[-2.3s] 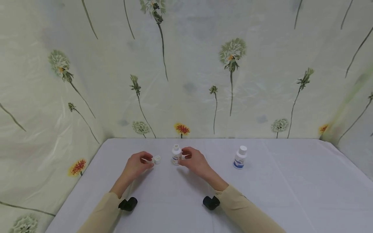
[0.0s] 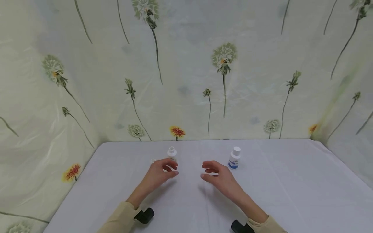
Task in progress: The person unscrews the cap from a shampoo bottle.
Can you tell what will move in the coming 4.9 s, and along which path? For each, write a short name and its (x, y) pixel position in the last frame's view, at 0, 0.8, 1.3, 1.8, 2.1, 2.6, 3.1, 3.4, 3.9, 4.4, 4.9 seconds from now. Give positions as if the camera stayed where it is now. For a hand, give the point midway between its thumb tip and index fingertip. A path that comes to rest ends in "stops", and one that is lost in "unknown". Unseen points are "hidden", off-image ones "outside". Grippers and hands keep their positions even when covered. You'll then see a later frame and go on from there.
left hand: (185, 167) (199, 167) (205, 165) (208, 164) (210, 163) (214, 160) (220, 157) (221, 156) (224, 155) (229, 154) (232, 153)
right hand: (208, 167) (220, 170) (232, 171) (239, 170) (241, 169) (247, 166) (247, 162) (247, 161) (246, 161) (244, 160) (243, 159)

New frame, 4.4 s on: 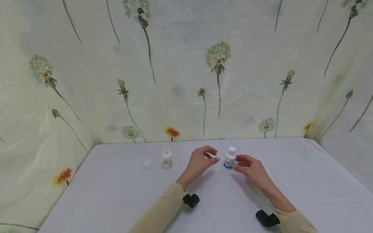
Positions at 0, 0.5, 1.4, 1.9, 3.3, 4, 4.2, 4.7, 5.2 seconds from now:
white bottle with blue label: (230, 160) (230, 160) (229, 161) (230, 161) (227, 165) (222, 166) (221, 166) (218, 167) (214, 169)
small white screw cap: (232, 150) (232, 151) (232, 150) (232, 151) (229, 154) (223, 154) (222, 154) (219, 156) (214, 157)
left hand: (224, 154) (228, 153) (236, 150) (238, 149) (236, 152) (230, 152) (228, 153) (225, 155) (220, 155)
right hand: (240, 159) (238, 159) (236, 158) (234, 159) (232, 162) (226, 163) (225, 164) (222, 166) (218, 167)

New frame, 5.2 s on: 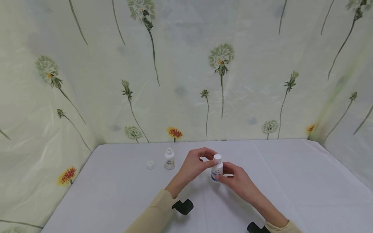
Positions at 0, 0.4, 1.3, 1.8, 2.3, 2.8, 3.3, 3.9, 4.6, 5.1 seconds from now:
white bottle with blue label: (217, 170) (214, 172) (209, 183) (207, 187) (208, 186) (208, 186) (208, 185) stops
small white screw cap: (217, 158) (214, 160) (208, 170) (206, 174) (204, 174) (203, 175) (202, 174) stops
left hand: (224, 156) (221, 158) (215, 168) (213, 171) (215, 170) (215, 172) (213, 170) (212, 171) stops
right hand: (221, 168) (218, 170) (213, 180) (210, 184) (211, 183) (211, 183) (211, 182) stops

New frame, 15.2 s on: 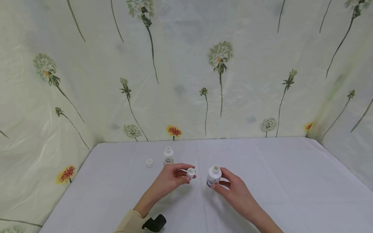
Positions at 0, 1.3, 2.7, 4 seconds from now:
white bottle with blue label: (214, 177) (216, 176) (230, 166) (239, 159)
small white screw cap: (191, 172) (193, 172) (209, 166) (220, 161)
left hand: (200, 171) (201, 171) (216, 165) (227, 162)
right hand: (216, 175) (219, 174) (234, 164) (243, 157)

